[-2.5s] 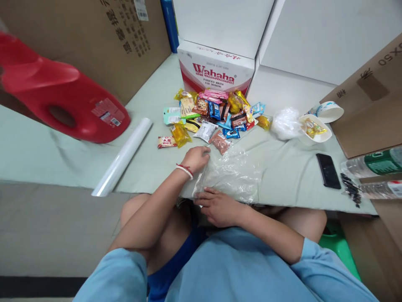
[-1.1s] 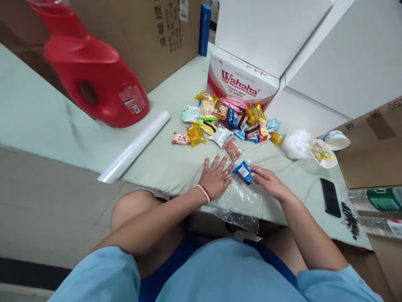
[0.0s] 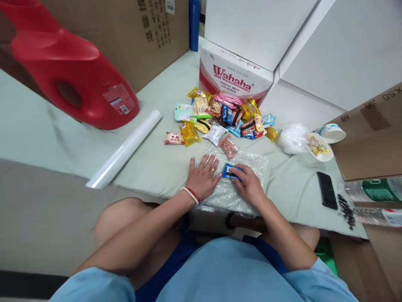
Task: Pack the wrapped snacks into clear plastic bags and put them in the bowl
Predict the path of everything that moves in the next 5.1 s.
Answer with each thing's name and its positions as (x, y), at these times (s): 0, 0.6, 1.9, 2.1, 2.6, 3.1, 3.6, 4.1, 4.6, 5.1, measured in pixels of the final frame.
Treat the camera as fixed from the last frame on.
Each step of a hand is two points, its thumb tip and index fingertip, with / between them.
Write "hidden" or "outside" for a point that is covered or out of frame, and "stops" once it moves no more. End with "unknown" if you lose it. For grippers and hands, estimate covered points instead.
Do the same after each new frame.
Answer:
clear plastic bag: (234, 185) (236, 184) (229, 187) (230, 184) (228, 182) (226, 180) (228, 175) (230, 177) (234, 177) (229, 171)
brown snack packet with dark stripe: (248, 128) (253, 126) (231, 175) (232, 175) (232, 175) (232, 174) (231, 175) (231, 175) (233, 175) (229, 174)
left hand: (221, 174)/(221, 161) (216, 168)/(219, 158) (208, 170)/(213, 162) (208, 170)/(216, 161) (205, 161)/(207, 156) (202, 196)/(221, 174) (208, 169)/(210, 169) (213, 170)/(212, 175) (215, 187)/(219, 184) (205, 155)/(201, 150)
right hand: (235, 179)/(230, 170) (252, 130)/(251, 118) (235, 200)/(235, 176) (237, 219)/(230, 208) (249, 180)/(246, 182) (243, 168)/(240, 171) (247, 168)/(246, 172) (249, 167)/(247, 172) (250, 168)/(249, 173) (250, 170)/(248, 171)

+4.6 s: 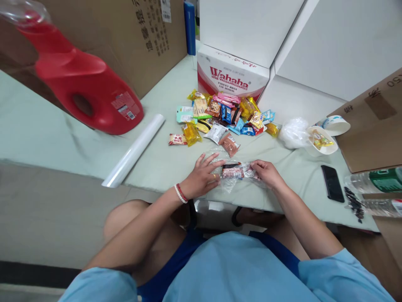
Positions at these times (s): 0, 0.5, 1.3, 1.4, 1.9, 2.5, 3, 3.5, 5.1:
clear plastic bag: (234, 172) (228, 167) (236, 168) (236, 167) (230, 167) (229, 170) (238, 170) (237, 168) (344, 130)
blue snack packet: hidden (230, 170) (237, 172) (237, 172) (234, 172) (228, 172) (239, 171) (237, 169) (344, 130)
left hand: (216, 183)/(220, 180) (205, 153)/(201, 148) (231, 172)/(236, 167) (231, 172)/(236, 167) (232, 170)/(235, 169) (215, 160)/(211, 159) (235, 171)/(236, 175) (236, 172)/(236, 173) (239, 187)/(249, 182)
right hand: (249, 163)/(249, 168) (249, 165)/(248, 166) (243, 152)/(243, 153) (237, 153)/(238, 155) (236, 160)/(231, 159) (236, 176)/(225, 175) (247, 173)/(241, 170) (245, 166)/(243, 167) (348, 133)/(344, 130)

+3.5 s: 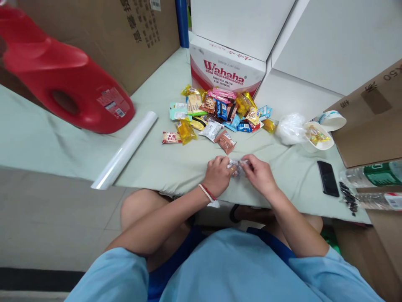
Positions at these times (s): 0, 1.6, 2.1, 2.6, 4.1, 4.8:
clear plastic bag: (235, 167) (342, 127) (330, 129) (319, 130) stops
blue snack packet: (235, 168) (342, 127) (330, 129) (319, 130) stops
small crumpled plastic bag: hidden hidden hidden hidden (272, 145) (261, 139)
left hand: (234, 171)/(234, 171) (237, 185)/(247, 181) (238, 183)/(246, 183) (236, 185)/(245, 185) (231, 157)/(227, 157) (227, 152)/(227, 154)
right hand: (243, 165)/(241, 166) (347, 130)/(343, 126) unknown

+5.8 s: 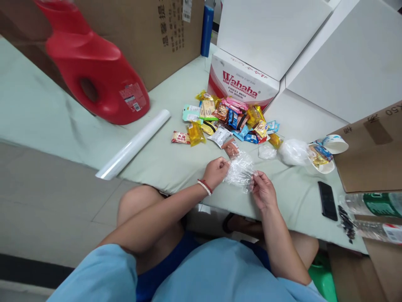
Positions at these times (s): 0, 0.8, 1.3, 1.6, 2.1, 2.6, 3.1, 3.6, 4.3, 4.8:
clear plastic bag: (240, 173) (243, 175) (250, 177) (250, 179) (252, 175) (250, 171) (245, 172) (244, 175) (245, 187) (248, 182)
left hand: (230, 162)/(228, 166) (236, 162)/(230, 165) (227, 162)/(225, 160) (230, 164)/(224, 164) (236, 177)/(241, 167) (233, 180)/(223, 182) (224, 179)/(227, 176) (219, 181)/(216, 183) (216, 180)/(214, 180) (238, 179)/(235, 178)
right hand: (254, 174)/(255, 174) (257, 175)/(258, 172) (275, 175)/(277, 174) (278, 175)/(278, 174) (267, 164)/(270, 168) (271, 167)/(274, 170) (271, 169)/(273, 160) (263, 185)/(256, 182) (269, 199)/(263, 194) (264, 193)/(255, 186)

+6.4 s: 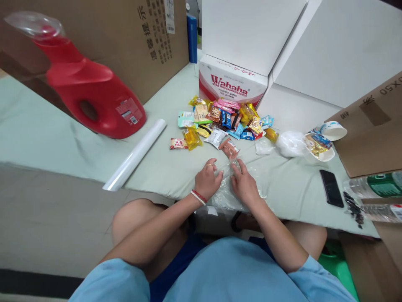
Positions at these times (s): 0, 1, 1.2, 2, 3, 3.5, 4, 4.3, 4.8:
clear plastic bag: (234, 186) (242, 180) (235, 180) (240, 182) (235, 189) (237, 189) stops
blue snack packet: (225, 119) (225, 119) (225, 119) (225, 119) (225, 119) (225, 119) (225, 119) (226, 132) (227, 132)
brown snack packet with dark stripe: (235, 121) (235, 121) (235, 121) (235, 121) (233, 118) (236, 119) (240, 114) (227, 124) (229, 141)
left hand: (220, 169)/(215, 159) (220, 169)/(220, 173) (211, 163)/(206, 166) (224, 167)/(226, 168) (221, 203)/(231, 172) stops
right hand: (233, 177)/(230, 164) (223, 179)/(226, 161) (222, 177)/(228, 161) (228, 189)/(226, 177) (233, 114)/(238, 114) (235, 120)/(243, 116) (246, 114)/(243, 115) (232, 119)/(231, 122) (230, 132)/(224, 125)

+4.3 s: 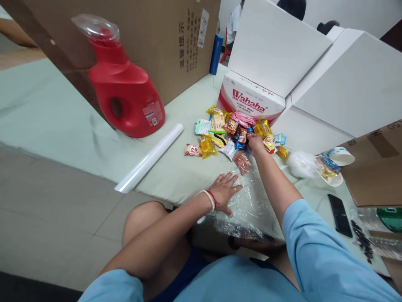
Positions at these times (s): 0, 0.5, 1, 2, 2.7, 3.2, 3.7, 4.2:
clear plastic bag: (247, 207) (249, 207) (248, 206) (243, 209) (239, 206) (245, 203) (245, 196) (244, 190)
blue snack packet: (241, 144) (244, 146) (243, 146) (246, 195) stops
brown snack packet with dark stripe: (243, 137) (243, 154) (243, 152) (247, 183) (246, 193) (245, 196) (244, 196) (243, 191)
left hand: (231, 217)/(242, 187) (232, 217)/(242, 188) (231, 217)/(241, 186) (233, 215)/(238, 179) (233, 215)/(237, 179) (220, 198)/(233, 195) (219, 215)/(223, 220) (223, 181)/(217, 182)
right hand: (248, 133)/(246, 136) (245, 145)/(240, 138) (246, 154)/(239, 142) (253, 191)/(246, 175) (250, 203)/(244, 186) (255, 211)/(255, 189) (270, 229)/(264, 228) (266, 191)/(267, 197)

